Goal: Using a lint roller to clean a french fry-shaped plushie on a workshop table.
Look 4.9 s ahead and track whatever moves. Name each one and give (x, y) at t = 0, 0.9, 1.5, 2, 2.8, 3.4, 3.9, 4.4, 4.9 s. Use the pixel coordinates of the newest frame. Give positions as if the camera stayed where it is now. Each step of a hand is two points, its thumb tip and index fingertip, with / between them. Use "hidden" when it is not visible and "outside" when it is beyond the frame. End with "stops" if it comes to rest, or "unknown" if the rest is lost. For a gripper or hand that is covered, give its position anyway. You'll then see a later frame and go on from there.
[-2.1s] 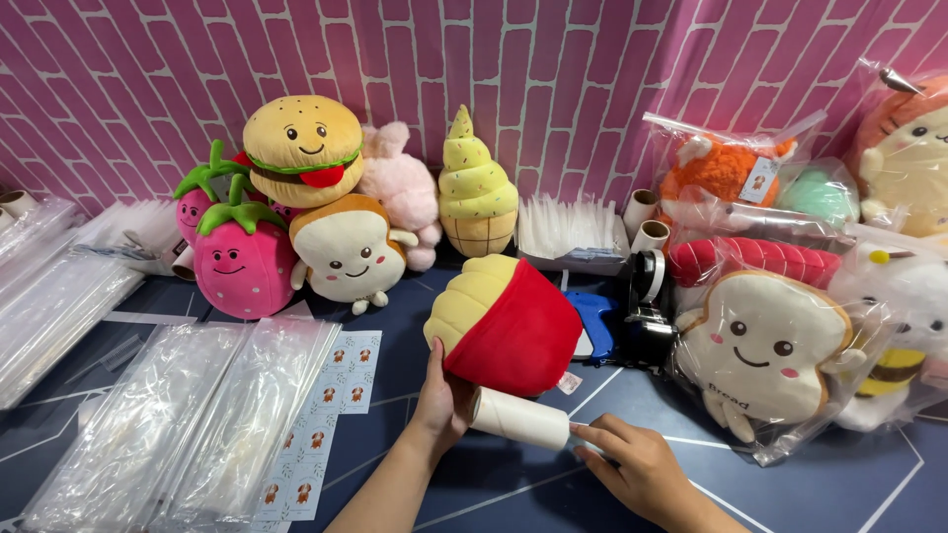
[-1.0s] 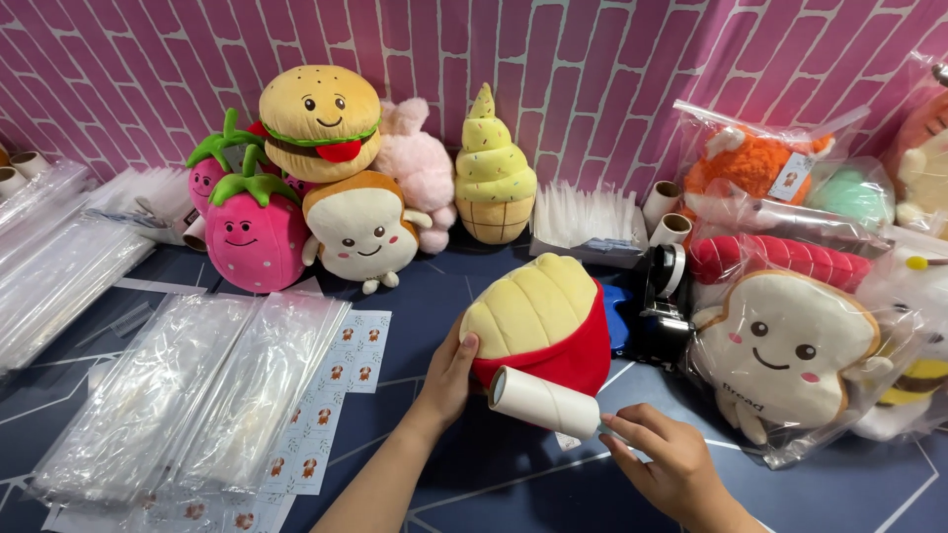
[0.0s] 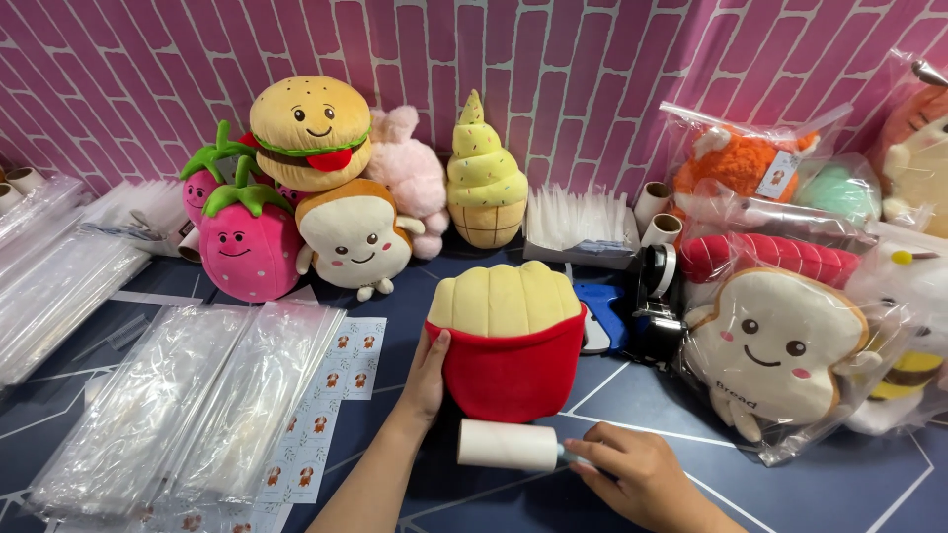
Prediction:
red and yellow french fry plushie: (505, 342) (501, 340) (494, 337) (501, 351) (505, 362) (499, 354) (502, 362) (515, 371) (503, 352)
white lint roller with blue handle: (510, 446) (554, 420) (518, 443) (561, 402) (605, 363) (540, 441) (618, 334) (595, 372) (639, 328)
left hand: (444, 329)/(450, 304) (449, 332)/(454, 303) (435, 329)/(448, 302) (440, 320)/(465, 299) (400, 366)/(421, 343) (398, 374)/(417, 347) (401, 380)/(418, 351) (445, 336)/(456, 306) (447, 349)/(436, 308)
right hand: (576, 460)/(567, 443) (604, 446)/(601, 429) (575, 456)/(571, 441) (599, 440)/(597, 429) (634, 413)/(625, 400) (595, 452)/(589, 434) (641, 394)/(640, 385) (627, 416)/(621, 402) (654, 388)/(647, 383)

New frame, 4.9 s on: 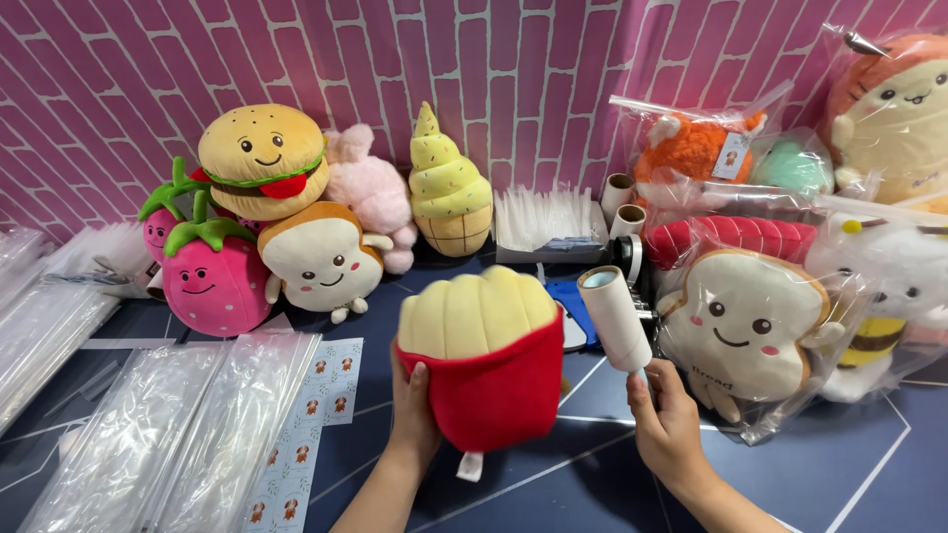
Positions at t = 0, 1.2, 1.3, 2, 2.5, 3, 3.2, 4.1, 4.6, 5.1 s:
red and yellow french fry plushie: (481, 360) (497, 345) (511, 352) (556, 383) (494, 360) (486, 355) (486, 352) (490, 356) stops
white lint roller with blue handle: (616, 320) (568, 362) (579, 341) (622, 303) (623, 316) (530, 399) (508, 443) (531, 391) (492, 444) (495, 433)
left hand: (423, 363)/(412, 322) (495, 402)/(441, 331) (477, 405)/(450, 336) (487, 396)/(486, 342) (447, 367)/(468, 332) (431, 354)/(454, 329) (432, 353)/(457, 333) (415, 357)/(462, 334) (423, 361)/(459, 344) (433, 366)/(467, 342)
right hand: (636, 379)/(630, 374) (595, 421)/(590, 402) (598, 409)/(594, 386) (621, 381)/(624, 371) (642, 377)/(633, 373) (582, 432)/(579, 416) (571, 452)/(566, 435) (588, 434)/(583, 409) (567, 464)/(551, 448) (572, 460)/(553, 441)

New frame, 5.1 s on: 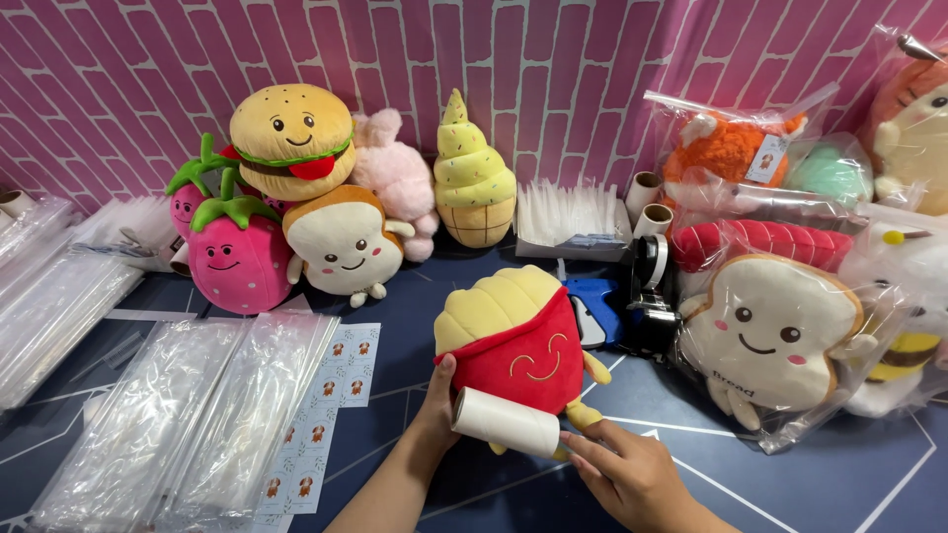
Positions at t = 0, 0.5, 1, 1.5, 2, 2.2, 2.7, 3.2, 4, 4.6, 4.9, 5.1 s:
red and yellow french fry plushie: (510, 346) (500, 347) (499, 349) (491, 352) (490, 351) (495, 354) (488, 356) (487, 356) (499, 341) (514, 328) (511, 331) (505, 333)
white lint roller with blue handle: (508, 423) (559, 359) (511, 444) (541, 405) (593, 388) (608, 351) (538, 451) (555, 388) (567, 363) (546, 386) (559, 379) (621, 319)
left hand: (449, 354)/(482, 333) (440, 343)/(477, 322) (438, 339)/(470, 327) (427, 336)/(458, 321) (423, 336)/(460, 321) (419, 336)/(457, 320) (419, 331)/(459, 314) (419, 335)/(456, 314) (443, 353)/(453, 319) (476, 365)/(474, 325) (463, 356)/(461, 318) (446, 345)/(456, 314)
right hand: (584, 455)/(566, 435) (605, 417)/(602, 392) (579, 459)/(569, 440) (595, 431)/(589, 417) (635, 421)/(627, 407) (636, 399)/(628, 394) (596, 453)/(590, 444) (602, 427)/(599, 419) (600, 419)/(598, 410) (588, 435)/(583, 416) (603, 425)/(603, 414) (640, 379)/(636, 385)

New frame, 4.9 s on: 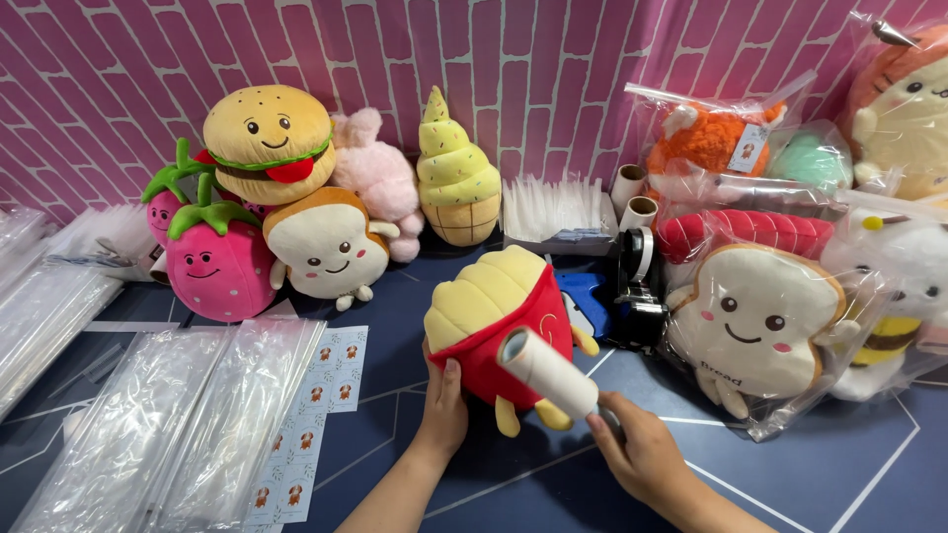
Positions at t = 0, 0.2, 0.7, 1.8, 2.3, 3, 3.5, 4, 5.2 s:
red and yellow french fry plushie: (499, 329) (493, 331) (484, 349) (482, 344) (487, 347) (495, 351) stops
white lint roller with blue handle: (550, 375) (609, 313) (580, 341) (554, 362) (524, 421) (584, 351) (572, 364) (567, 367) (555, 379)
left hand: (451, 356)/(448, 317) (434, 345)/(443, 313) (418, 340)/(452, 317) (435, 349)/(459, 314) (441, 348)/(457, 317) (448, 349)/(463, 316) (461, 350)/(459, 314) (468, 347)/(458, 307) (462, 352)/(462, 314)
right hand: (594, 419)/(594, 408) (630, 372)/(627, 378) (607, 397)/(612, 401) (594, 402)/(604, 417) (580, 432)/(588, 429) (621, 388)/(619, 395) (613, 393)/(611, 399) (609, 392)/(609, 401) (601, 405)/(611, 411)

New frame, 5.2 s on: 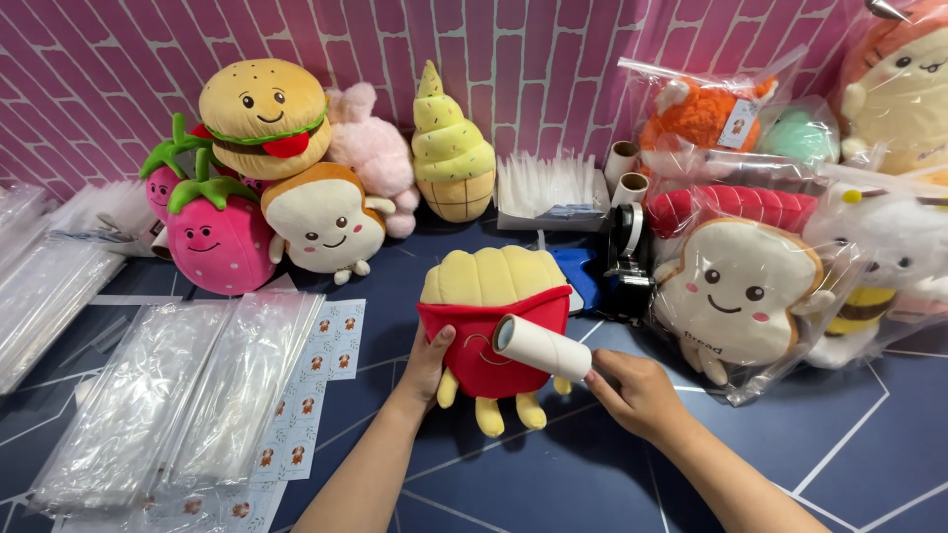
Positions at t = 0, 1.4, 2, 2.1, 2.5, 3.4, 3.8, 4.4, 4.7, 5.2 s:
white lint roller with blue handle: (545, 348) (536, 346) (551, 330) (534, 338) (519, 380) (531, 370) (524, 370) (524, 361) (529, 394) (538, 349)
left hand: (455, 321)/(456, 286) (441, 308)/(449, 282) (451, 313)/(448, 281) (448, 311)/(448, 281) (445, 311)/(445, 284) (450, 314)/(449, 285) (447, 311)/(447, 284) (443, 309)/(447, 284) (444, 314)/(447, 286) (434, 307)/(442, 287)
right hand: (589, 372)/(598, 378) (581, 361)/(586, 356) (588, 354)/(592, 348) (578, 360)/(584, 354) (565, 379)/(574, 375) (574, 372)/(580, 368) (569, 375)/(576, 372) (570, 373)/(580, 372) (573, 385)/(585, 384) (579, 365)/(593, 372)

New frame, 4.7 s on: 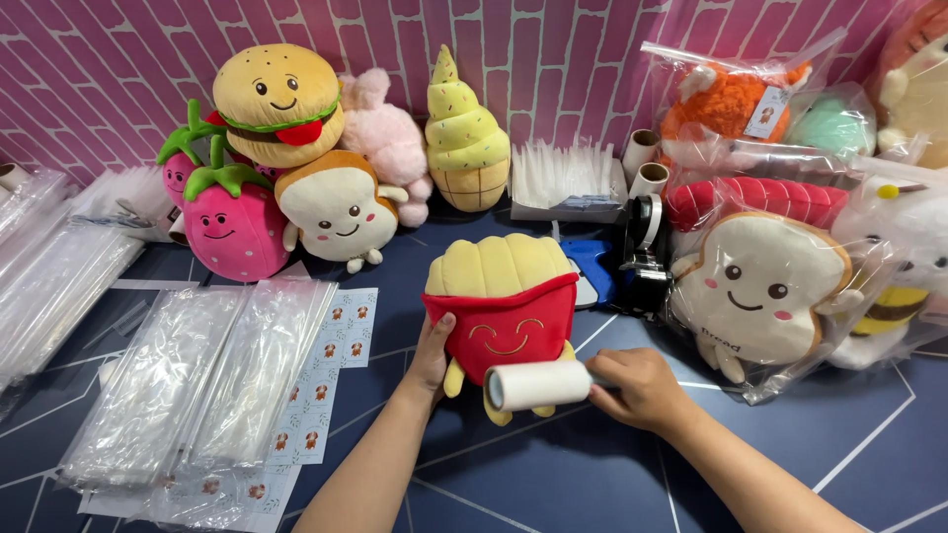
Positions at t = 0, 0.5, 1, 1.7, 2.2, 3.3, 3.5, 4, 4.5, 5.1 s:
white lint roller with blue handle: (539, 385) (549, 341) (600, 302) (585, 313) (592, 311) (537, 381) (564, 347) (538, 373) (563, 325) (550, 333)
left hand: (455, 303)/(459, 276) (445, 296)/(453, 276) (458, 307)/(462, 281) (457, 305)/(459, 277) (455, 299)/(458, 273) (447, 297)/(456, 276) (445, 295)/(457, 274) (446, 294)/(459, 276) (440, 290)/(458, 274) (437, 291)/(454, 274)
right hand: (583, 377)/(596, 376) (590, 358)/(605, 364) (627, 329)/(627, 341) (618, 340)/(623, 346) (622, 334)/(631, 342) (584, 373)/(593, 368) (604, 356)/(607, 354) (585, 369)/(599, 369) (603, 346)/(605, 336) (594, 352)/(597, 342)

